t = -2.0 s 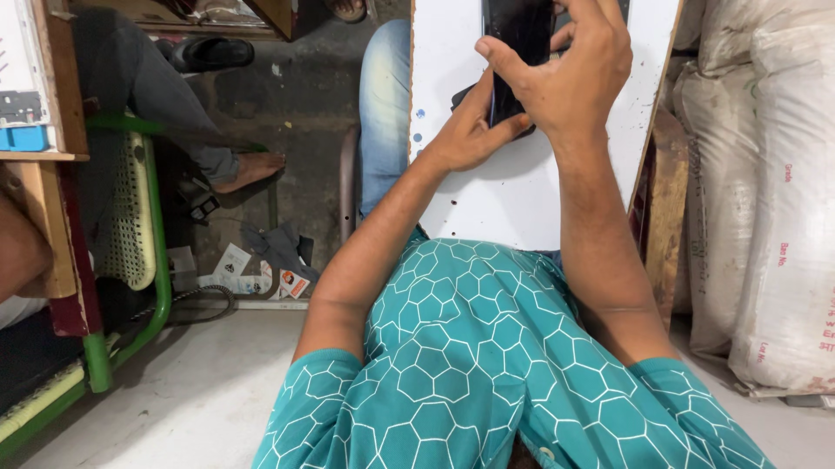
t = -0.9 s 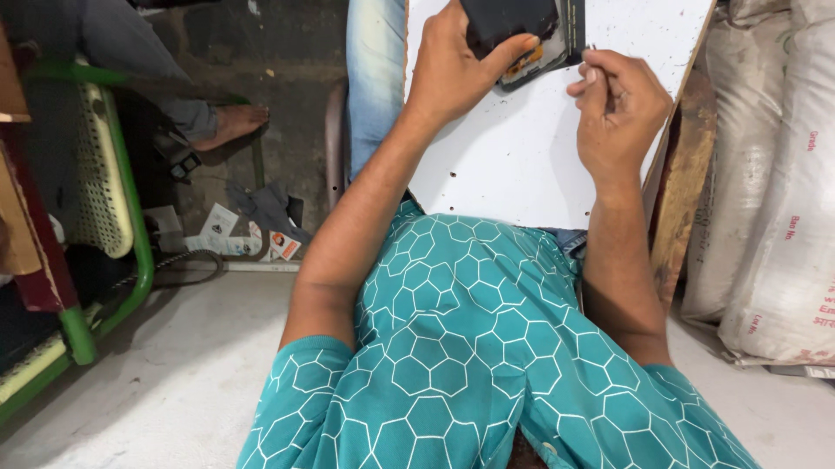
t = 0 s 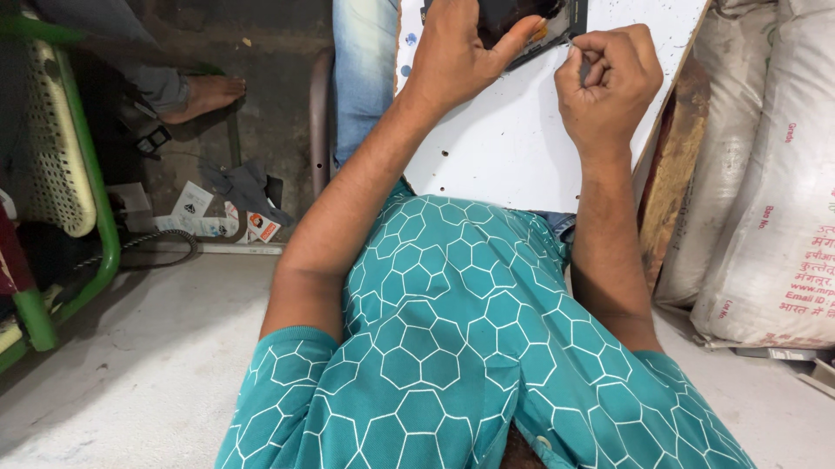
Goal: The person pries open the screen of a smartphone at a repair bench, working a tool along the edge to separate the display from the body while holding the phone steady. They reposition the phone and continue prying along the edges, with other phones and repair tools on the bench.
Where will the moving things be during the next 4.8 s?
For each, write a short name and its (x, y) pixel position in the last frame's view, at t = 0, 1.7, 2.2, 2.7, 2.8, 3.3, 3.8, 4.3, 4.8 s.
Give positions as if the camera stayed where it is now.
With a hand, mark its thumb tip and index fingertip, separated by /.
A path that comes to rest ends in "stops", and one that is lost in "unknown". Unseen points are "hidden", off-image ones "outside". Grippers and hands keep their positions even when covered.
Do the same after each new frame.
black smartphone with loose screen: (519, 16) (523, 35) (524, 35) (525, 36) (525, 36) outside outside outside outside
small thin metal pry tool: (573, 46) (584, 52) (575, 60) (570, 67) (584, 58) (575, 61) (576, 63) (602, 47) (592, 46)
left hand: (541, 29)/outside (545, 46)/(514, 7) unknown
right hand: (577, 49)/(579, 47) (584, 50)/(588, 50) (577, 60)/(583, 61) (567, 69)/(575, 69) (581, 60)/(588, 62) (573, 62)/(580, 62) (571, 65)/(580, 63) (600, 48)/(603, 46) (589, 50)/(593, 48)

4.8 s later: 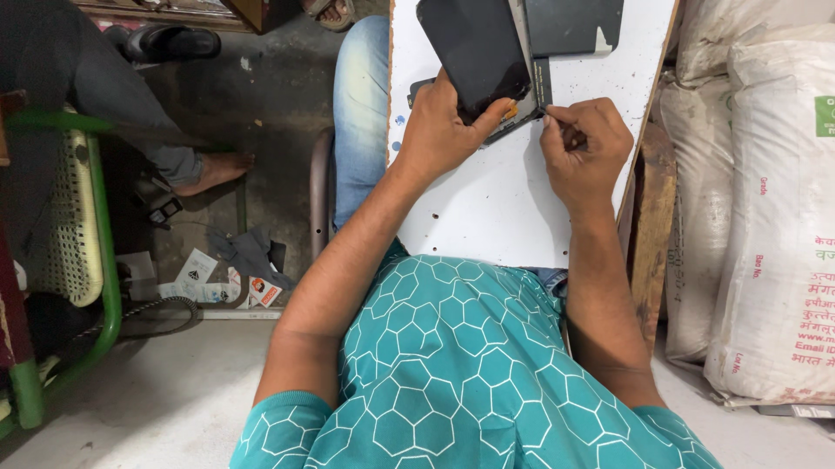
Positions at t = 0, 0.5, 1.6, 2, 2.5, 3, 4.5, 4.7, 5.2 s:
black smartphone with loose screen: (479, 48) (480, 46) (480, 45) (476, 40) (469, 38) (470, 32) stops
small thin metal pry tool: (549, 113) (548, 106) (545, 105) (568, 91) (535, 91) (531, 83) (537, 115) stops
left hand: (509, 105)/(476, 73) (513, 105)/(479, 71) (507, 102)/(480, 65) (505, 99)/(476, 60) (497, 92)/(473, 51) stops
right hand: (548, 116)/(550, 115) (549, 107)/(551, 106) (544, 108)/(549, 110) (559, 91)/(560, 84) (535, 94)/(535, 86) (530, 83)/(531, 77) (529, 109)/(536, 104) stops

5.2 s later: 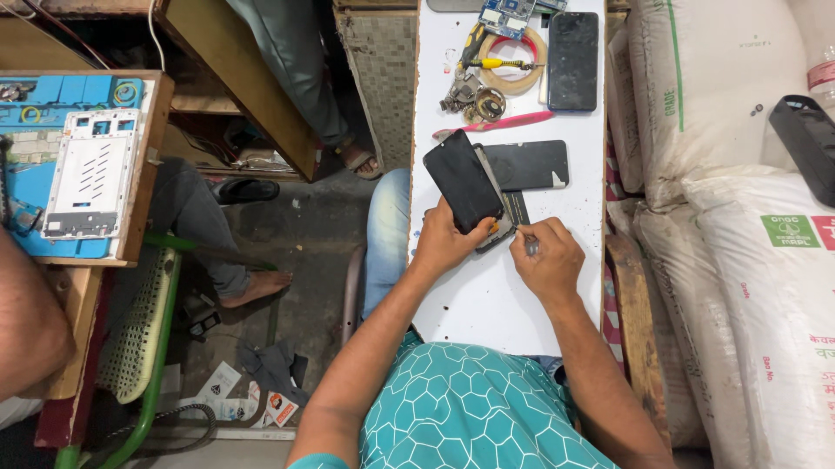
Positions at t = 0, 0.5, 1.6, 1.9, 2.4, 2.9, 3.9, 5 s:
black smartphone with loose screen: (467, 182) (466, 184) (470, 197) stops
left hand: (491, 222)/(472, 197) (492, 222)/(471, 195) (493, 233)/(484, 212) (494, 235)/(488, 210) (495, 236)/(488, 210) (494, 237)/(497, 207) (495, 235)/(494, 204) (494, 235)/(492, 198)

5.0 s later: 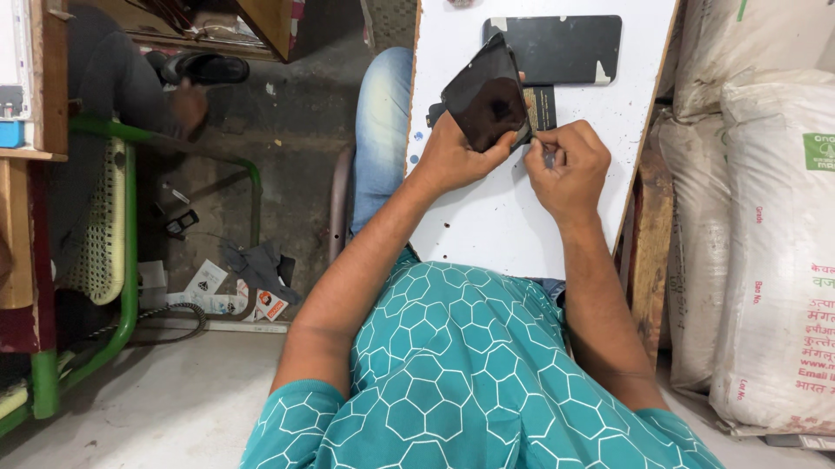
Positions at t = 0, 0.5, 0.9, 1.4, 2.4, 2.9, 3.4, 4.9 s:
black smartphone with loose screen: (487, 96) (485, 93) (487, 82) (482, 75) (482, 101) (474, 82) (479, 109) (462, 87)
small thin metal pry tool: (540, 143) (541, 143) (543, 139) (539, 140) (536, 147) (537, 143) (527, 160) (528, 154)
left hand: (512, 139)/(517, 90) (511, 137)/(518, 90) (512, 134)/(518, 96) (511, 128)/(506, 96) (511, 139)/(511, 101) (506, 133)/(510, 98) (509, 143)/(511, 113) (499, 136)/(497, 88)
right hand: (536, 143)/(541, 140) (536, 143)/(540, 139) (538, 138)/(543, 136) (538, 141)/(540, 135) (534, 145)/(539, 143) (536, 145)/(536, 138) (522, 157)/(528, 156) (526, 156)/(527, 149)

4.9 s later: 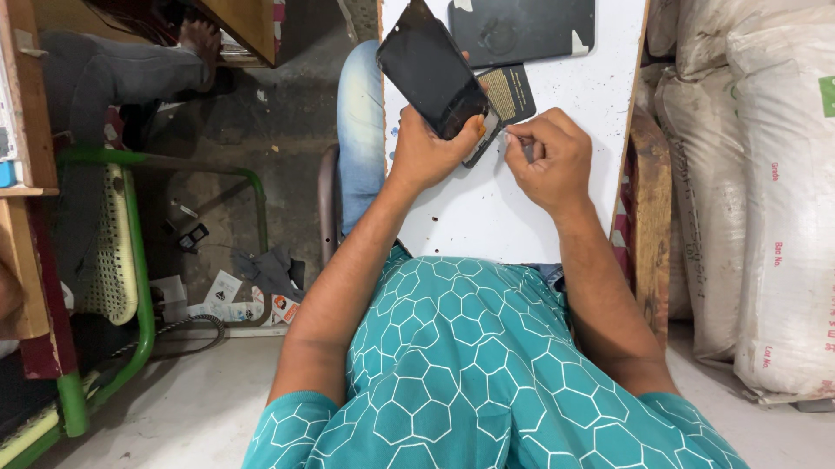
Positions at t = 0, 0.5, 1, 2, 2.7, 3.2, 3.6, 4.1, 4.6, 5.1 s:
black smartphone with loose screen: (434, 74) (447, 91) (444, 84) (448, 82) (457, 97) (444, 60) (444, 58) (453, 63) (457, 56) (471, 60)
small thin metal pry tool: (514, 135) (505, 149) (512, 140) (519, 120) (508, 141) (526, 109) (516, 118) (520, 119) (520, 124) (523, 131)
left hand: (479, 120)/(471, 70) (484, 128)/(479, 85) (484, 124)/(479, 81) (485, 123)/(484, 94) (489, 128)/(491, 102) (483, 115)/(483, 65) (482, 111)/(479, 58) (486, 115)/(485, 60) (486, 114)/(489, 64) (491, 121)/(481, 102)
right hand: (512, 137)/(512, 130) (502, 149)/(505, 145) (509, 140)/(512, 138) (514, 125)/(515, 117) (505, 137)/(512, 136) (523, 114)/(523, 105) (514, 124)/(514, 114) (516, 122)/(520, 118) (518, 122)/(521, 120) (521, 128)/(525, 127)

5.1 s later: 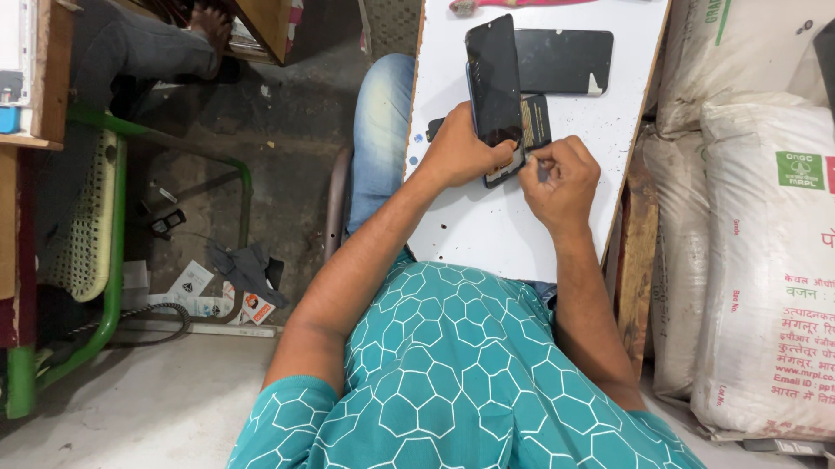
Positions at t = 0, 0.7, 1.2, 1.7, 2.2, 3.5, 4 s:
black smartphone with loose screen: (496, 89) (492, 88) (499, 93) (495, 90) (494, 90) (489, 115) (471, 109)
small thin metal pry tool: (534, 160) (532, 152) (531, 150) (534, 156) (538, 156) (511, 172) (511, 181)
left hand: (506, 147)/(498, 128) (507, 142)/(499, 117) (509, 148)/(499, 123) (509, 146)/(501, 118) (505, 144)/(495, 121) (508, 140)/(520, 104) (505, 143)/(501, 127)
right hand: (531, 157)/(536, 157) (535, 154)/(534, 149) (531, 152)/(534, 149) (532, 158)/(535, 155) (529, 155)/(534, 152) (499, 172)/(506, 171) (505, 179)/(509, 179)

